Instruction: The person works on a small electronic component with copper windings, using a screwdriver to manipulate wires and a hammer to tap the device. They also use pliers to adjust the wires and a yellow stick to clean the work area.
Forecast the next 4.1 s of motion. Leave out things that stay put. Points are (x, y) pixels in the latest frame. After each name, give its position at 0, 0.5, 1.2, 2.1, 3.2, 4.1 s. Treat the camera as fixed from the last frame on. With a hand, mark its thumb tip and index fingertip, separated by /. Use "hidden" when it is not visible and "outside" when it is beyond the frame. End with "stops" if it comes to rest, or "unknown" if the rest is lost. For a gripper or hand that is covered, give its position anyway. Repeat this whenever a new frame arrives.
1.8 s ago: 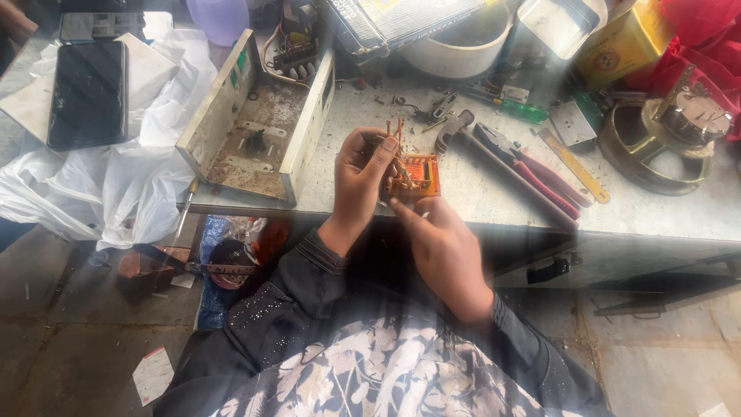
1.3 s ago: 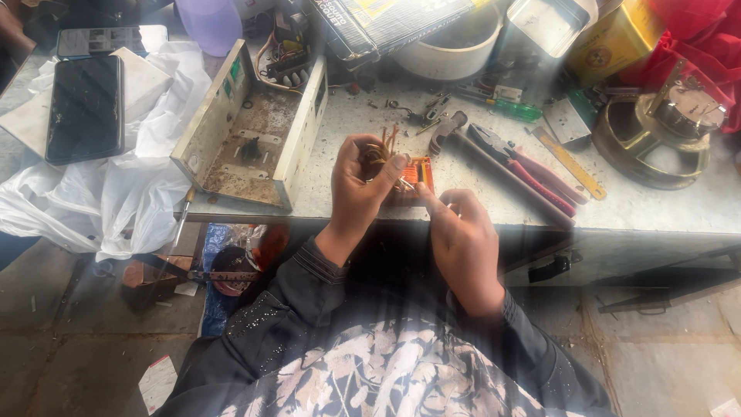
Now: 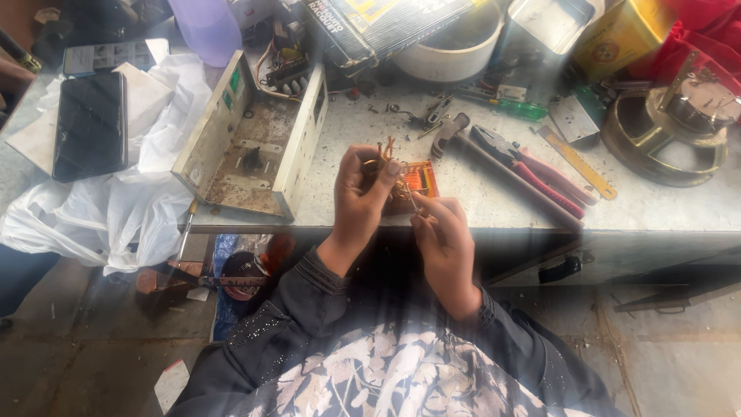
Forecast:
small orange transformer with copper wire leads: (408, 184) (409, 194) (406, 196) (407, 201) (409, 199) (414, 196)
green-handled screwdriver: (417, 211) (396, 219) (416, 227) (473, 228) (450, 216) (439, 221)
right hand: (415, 222)/(415, 197) (405, 231)/(401, 222) (433, 234)/(428, 222) (457, 227)/(462, 212) (444, 227)/(447, 199) (453, 246)/(442, 217)

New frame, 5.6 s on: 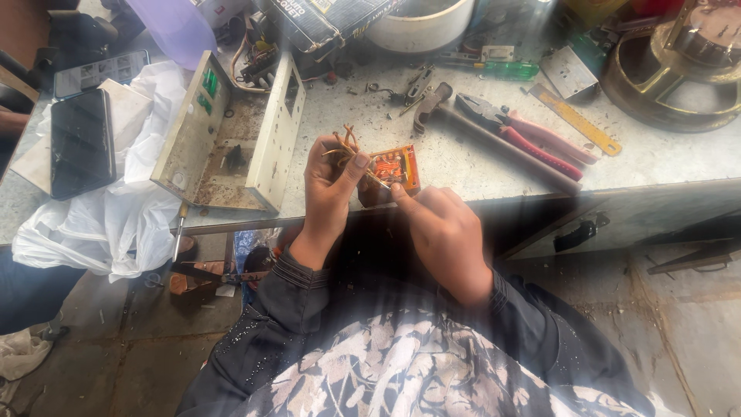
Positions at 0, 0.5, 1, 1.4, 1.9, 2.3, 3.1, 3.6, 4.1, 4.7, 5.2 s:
green-handled screwdriver: (393, 190) (402, 186) (395, 189) (393, 187) (384, 198) (387, 232) (372, 269) (369, 229) (399, 202) (435, 171) (431, 174)
left hand: (363, 156)/(354, 152) (363, 158)/(354, 150) (363, 159)/(353, 153) (363, 159)/(354, 153) (366, 164)/(359, 158) (357, 157)/(350, 148) (362, 161)/(353, 152) (366, 163)/(356, 152) (394, 177)/(342, 118) (331, 178)/(333, 132) (398, 179)/(342, 133)
right hand: (414, 210)/(395, 188) (417, 206)/(407, 185) (412, 208)/(399, 190) (412, 206)/(397, 190) (396, 212)/(391, 200) (413, 247)/(401, 233) (400, 271)/(377, 264) (398, 240)/(379, 228) (398, 228)/(393, 222) (451, 191)/(439, 170) (435, 206)/(425, 159)

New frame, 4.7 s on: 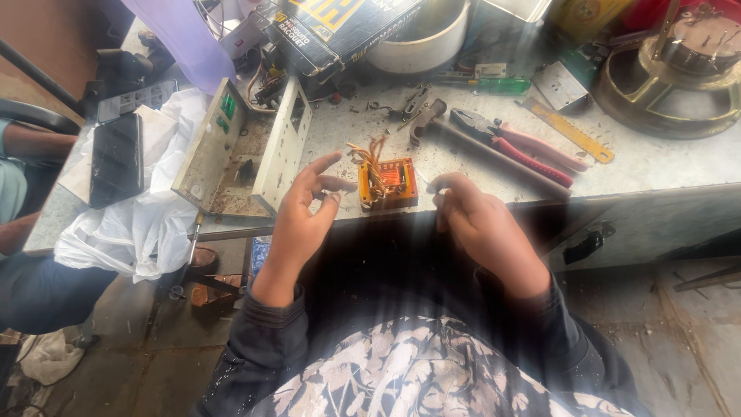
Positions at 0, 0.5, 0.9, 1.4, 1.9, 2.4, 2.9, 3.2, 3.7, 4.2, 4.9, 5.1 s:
small orange transformer with copper wire leads: (388, 183) (378, 187) (375, 192) (373, 197) (372, 192) (376, 193) (374, 189) (371, 197) (362, 194) (354, 193) (361, 198) (361, 197)
green-handled screwdriver: (431, 188) (423, 190) (406, 222) (361, 241) (405, 233) (400, 221) (382, 212) (370, 214) (354, 208) (372, 216) (375, 225) (369, 222)
left hand: (337, 196)/(338, 155) (397, 196)/(348, 156) (361, 182)/(364, 184) (356, 175)/(354, 171) (354, 191)/(356, 188) (369, 186)/(358, 181) (342, 178)/(349, 166) (341, 180)/(348, 170) (326, 172)/(335, 169) stops
right hand: (445, 206)/(434, 187) (428, 219)/(417, 176) (413, 247)/(397, 207) (382, 260)/(374, 242) (422, 256)/(402, 222) (416, 248)/(398, 211) (405, 244)/(382, 207) (392, 246)/(371, 215) (373, 238)/(358, 206) (381, 234)/(373, 208) (398, 255)/(377, 219) (393, 250)/(369, 215)

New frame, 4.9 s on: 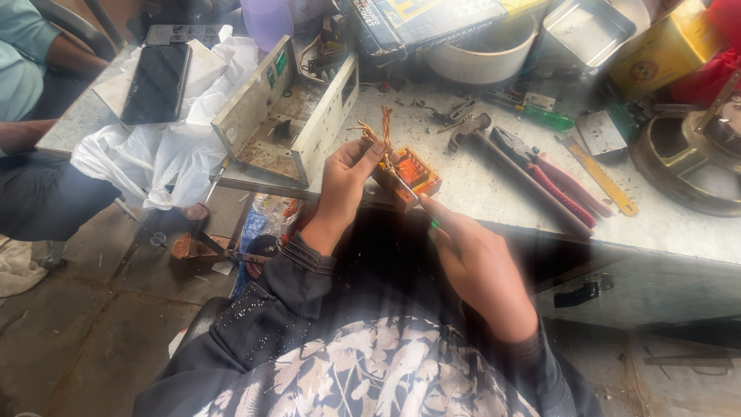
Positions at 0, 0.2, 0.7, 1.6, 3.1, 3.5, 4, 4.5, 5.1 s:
green-handled screwdriver: (421, 203) (416, 199) (417, 199) (423, 186) (441, 201) (434, 198) stops
left hand: (380, 145)/(389, 148) (378, 146)/(386, 149) (378, 147)/(387, 150) (385, 158)/(393, 158) (388, 175)/(397, 150) (411, 203)/(408, 179) (411, 166)/(397, 129) (386, 173)/(395, 164) (367, 173)/(372, 171)
right hand: (436, 238)/(426, 197) (432, 232)/(418, 192) (430, 231)/(418, 190) (425, 206)/(423, 173) (429, 207)/(436, 191) (423, 204)/(432, 196) (426, 202)/(429, 195) (425, 201)/(428, 189) (424, 200)/(425, 184)

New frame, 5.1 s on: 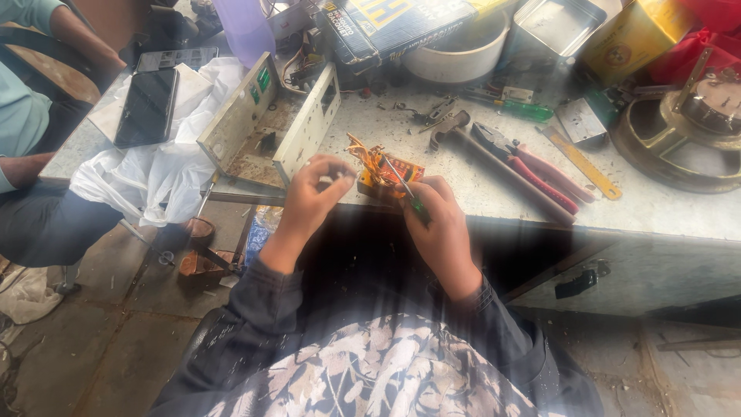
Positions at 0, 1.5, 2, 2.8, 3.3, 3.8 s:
left hand: (348, 179)/(353, 176) (383, 202)/(382, 195) (397, 220)/(395, 211) (394, 175)/(394, 167) (369, 138)/(374, 144) (350, 133)/(381, 148)
right hand: (403, 200)/(403, 185) (398, 197)/(410, 181) (399, 196)/(411, 184) (408, 198)/(416, 179) (418, 203)/(418, 178) (405, 208)/(402, 179)

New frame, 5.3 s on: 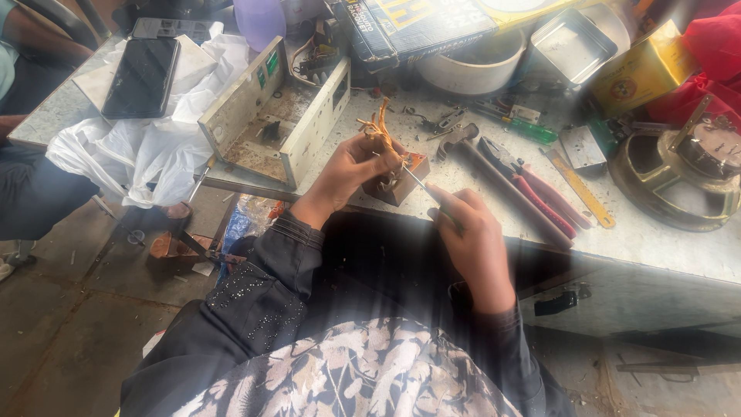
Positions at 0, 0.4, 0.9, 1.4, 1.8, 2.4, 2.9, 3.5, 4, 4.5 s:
green-handled screwdriver: (428, 192) (421, 194) (400, 197) (416, 193) (423, 197) (426, 195) (419, 199) (412, 194) (404, 200) (417, 205)
left hand: (395, 161)/(399, 155) (389, 157)/(397, 155) (377, 146)/(388, 155) (383, 152)/(396, 155) (381, 150)/(391, 150) (392, 168)/(390, 149) (392, 175)/(393, 151) (393, 173)/(394, 151) (379, 154)/(387, 156) (383, 153)/(388, 149)
right hand: (434, 214)/(431, 184) (424, 216)/(421, 184) (400, 217)/(403, 191) (424, 219)/(421, 189) (430, 220)/(424, 191) (433, 219)/(428, 188) (424, 219)/(420, 190) (424, 224)/(414, 187) (402, 218)/(402, 195) (410, 217)/(413, 191)

